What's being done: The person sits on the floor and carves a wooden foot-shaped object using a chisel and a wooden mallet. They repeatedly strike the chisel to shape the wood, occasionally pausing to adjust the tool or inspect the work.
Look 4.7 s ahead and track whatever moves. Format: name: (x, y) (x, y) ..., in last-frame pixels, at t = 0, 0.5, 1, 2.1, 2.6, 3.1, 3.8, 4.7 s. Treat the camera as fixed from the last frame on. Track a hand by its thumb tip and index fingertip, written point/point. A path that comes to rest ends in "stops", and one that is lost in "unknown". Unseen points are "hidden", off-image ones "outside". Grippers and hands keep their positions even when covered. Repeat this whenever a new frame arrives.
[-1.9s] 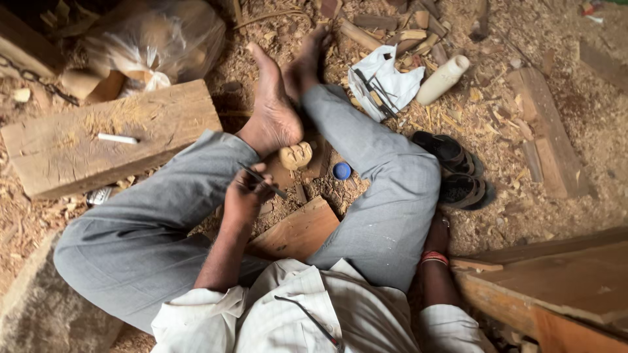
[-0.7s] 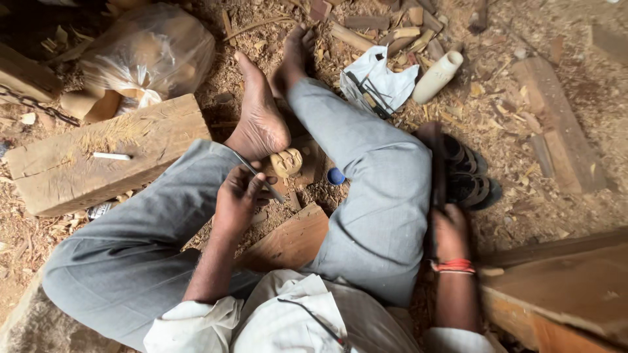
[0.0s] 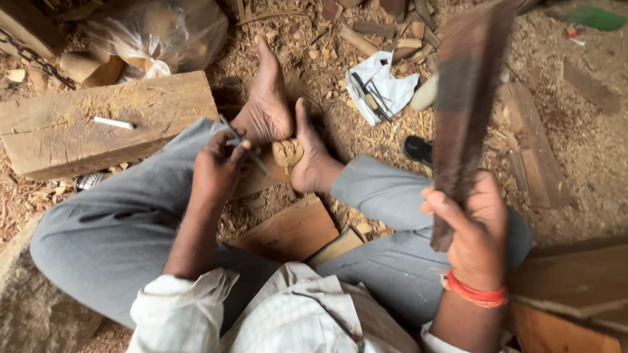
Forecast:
thin metal chisel: (243, 144) (276, 132) (304, 131) (285, 124) (291, 126) (292, 124) (292, 133) hidden
dark wooden mallet stick: (467, 118) (399, 127) (382, 131) (338, 125) (316, 128) (320, 126) (317, 131) (341, 136)
left hand: (247, 144)/(245, 134) (286, 145)/(277, 131) (300, 141)/(298, 129) (287, 133)/(281, 131) (290, 131)/(284, 129) (292, 138)/(285, 131) (287, 139)/(284, 133) (294, 139)/(290, 129)
right hand: (435, 195)/(449, 178) (393, 166)/(398, 157) (377, 169)/(384, 158) (345, 166)/(358, 139) (338, 160)/(339, 127) (338, 150)/(337, 118) (345, 164)/(347, 131) (349, 165)/(360, 131)

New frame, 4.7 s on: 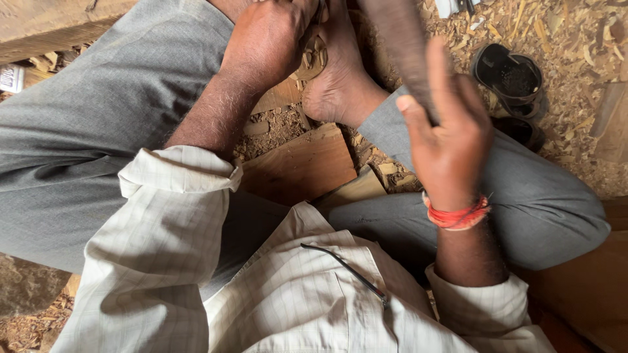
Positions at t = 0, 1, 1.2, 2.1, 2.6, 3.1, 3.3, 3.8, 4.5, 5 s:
dark wooden mallet stick: (402, 44) (419, 59) (408, 60) (413, 66) (413, 72) (383, 61) (422, 55) (526, 2) (536, 6) outside
right hand: (401, 102)/(444, 40) (402, 102)/(454, 49) (398, 104)/(448, 53) (397, 106)/(448, 53) (399, 106)/(452, 57) (396, 112)/(432, 57) (401, 100)/(446, 47) (437, 86)/(473, 22) (441, 77)/(472, 23) (432, 74)/(466, 22)

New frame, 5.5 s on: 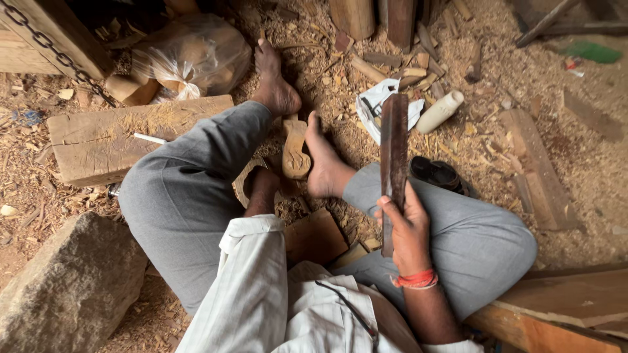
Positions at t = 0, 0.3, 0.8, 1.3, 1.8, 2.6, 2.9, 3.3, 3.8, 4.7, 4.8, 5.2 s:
dark wooden mallet stick: (394, 172) (388, 168) (390, 167) (411, 110) (395, 122) (387, 119) (387, 119) (387, 119) (393, 117) (400, 129) (409, 127) (419, 134)
left hand: (263, 40)/(256, 53) (277, 38)/(263, 48) (292, 35)/(268, 46) (318, 89)/(264, 38) (322, 74)/(273, 30) (331, 69)/(284, 47) (321, 81)/(282, 43) (299, 71)/(261, 47) (321, 75)/(271, 35) (312, 44)/(282, 53) (322, 49)/(283, 47) (335, 75)/(291, 35)
right hand: (382, 199)/(392, 174) (377, 196)/(384, 171) (379, 196)/(385, 174) (415, 149)/(431, 129) (402, 157)/(414, 139) (332, 176)/(331, 171) (328, 180)/(329, 184) (360, 161)/(367, 166) (390, 133)/(392, 132) (396, 146)/(409, 145) (404, 143)/(416, 146) (409, 148)/(422, 151)

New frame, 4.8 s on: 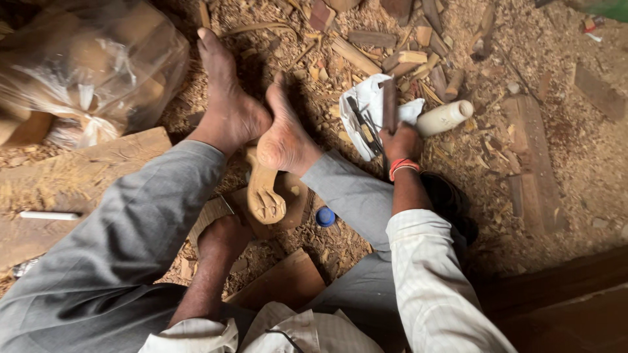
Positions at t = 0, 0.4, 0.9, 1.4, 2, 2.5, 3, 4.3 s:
dark wooden mallet stick: (390, 116) (404, 119) (405, 113) stops
left hand: (261, 48)/(209, 39) (289, 75)/(215, 22) (286, 76)/(210, 24) (286, 86)/(214, 29) (294, 77)/(216, 19) (287, 78)/(214, 25) (289, 81)/(217, 28) (291, 93)/(219, 32)
right hand: (384, 130)/(398, 131) (391, 134)/(405, 135) (384, 140)/(382, 131) (390, 128)/(391, 124) (385, 135)/(386, 132) (385, 130)/(387, 128) stops

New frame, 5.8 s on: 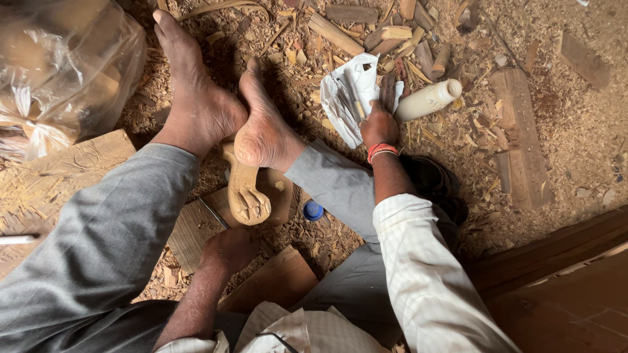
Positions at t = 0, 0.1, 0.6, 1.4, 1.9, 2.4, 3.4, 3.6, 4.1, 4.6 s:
dark wooden mallet stick: (387, 98) (387, 98) (387, 98) (441, 86) (467, 193) (454, 264) (422, 308) (450, 351) (522, 333) (427, 245)
left hand: (250, 89)/(160, 29) (250, 88)/(161, 30) (251, 87)/(159, 27) (242, 52)/(169, 38) (218, 91)/(138, 33) (241, 305)/(244, 282) outside outside outside (175, 333)/(183, 309)
right hand: (361, 122)/(367, 111) (357, 122)/(362, 115) (381, 110)/(382, 106) (399, 113)/(422, 102) (477, 154)/(465, 143) (399, 153)/(391, 149) (363, 188)/(355, 182) (382, 199)/(368, 174) (429, 217)/(460, 171) (381, 255)/(401, 227)

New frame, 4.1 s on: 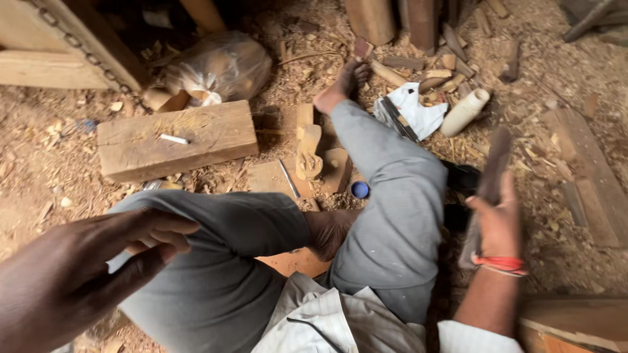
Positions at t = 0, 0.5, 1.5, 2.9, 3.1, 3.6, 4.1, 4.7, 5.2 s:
dark wooden mallet stick: (486, 196) (452, 224) hidden hidden hidden hidden hidden hidden hidden
flat steel chisel: hidden hidden hidden hidden hidden (430, 131) (426, 130) (452, 158) hidden
left hand: (171, 252)/(189, 226) (262, 213)/(268, 211) (302, 188)/(305, 190) (316, 167)/(300, 161) stops
right hand: (468, 202)/(502, 170) (428, 261)/(453, 241) (431, 250)/(440, 234) (421, 138)/(427, 138) (411, 139)/(418, 137) (423, 145)/(426, 145) (425, 143)/(426, 140) (462, 134)/(463, 133) (456, 134)/(489, 134)

